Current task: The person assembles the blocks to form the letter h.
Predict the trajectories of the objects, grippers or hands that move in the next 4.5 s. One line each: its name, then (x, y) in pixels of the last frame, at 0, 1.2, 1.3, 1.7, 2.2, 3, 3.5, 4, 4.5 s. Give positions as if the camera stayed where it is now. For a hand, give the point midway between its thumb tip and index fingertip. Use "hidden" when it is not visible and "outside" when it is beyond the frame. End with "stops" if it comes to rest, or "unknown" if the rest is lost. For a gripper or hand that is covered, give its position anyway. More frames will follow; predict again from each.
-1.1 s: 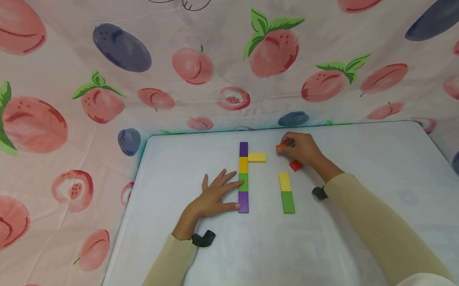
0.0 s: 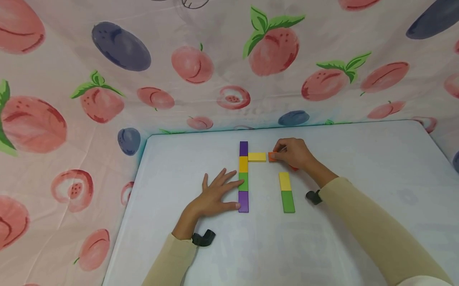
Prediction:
right hand: (274, 155) (273, 155) (274, 155) (273, 157) (274, 156) (274, 156) (274, 155) (283, 144) (297, 143)

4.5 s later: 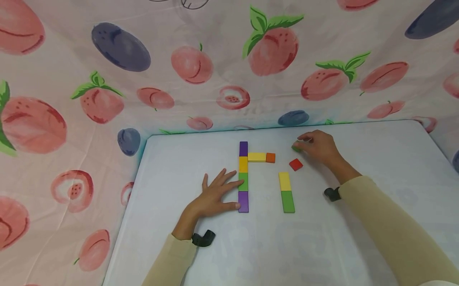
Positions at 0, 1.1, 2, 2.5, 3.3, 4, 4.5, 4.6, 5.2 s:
small green square block: (296, 147) (297, 145) (295, 147) (289, 153) (283, 159) stops
right hand: (297, 143) (299, 145) (295, 147) (290, 151) (283, 157) stops

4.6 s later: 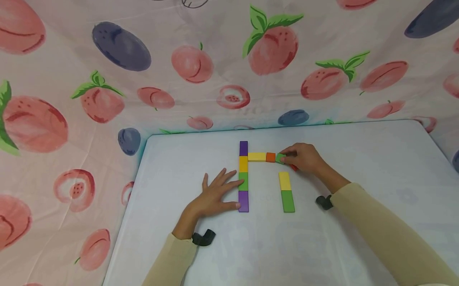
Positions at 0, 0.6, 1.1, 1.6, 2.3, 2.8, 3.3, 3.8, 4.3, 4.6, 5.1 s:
small red square block: (295, 168) (295, 168) (295, 168) (295, 168) (295, 168) (295, 168) (295, 163) (296, 165) (297, 165) (293, 164) (285, 165)
right hand: (282, 157) (283, 156) (284, 157) (284, 157) (284, 157) (291, 156) (297, 161) (298, 163) (300, 164) (296, 163) (288, 163)

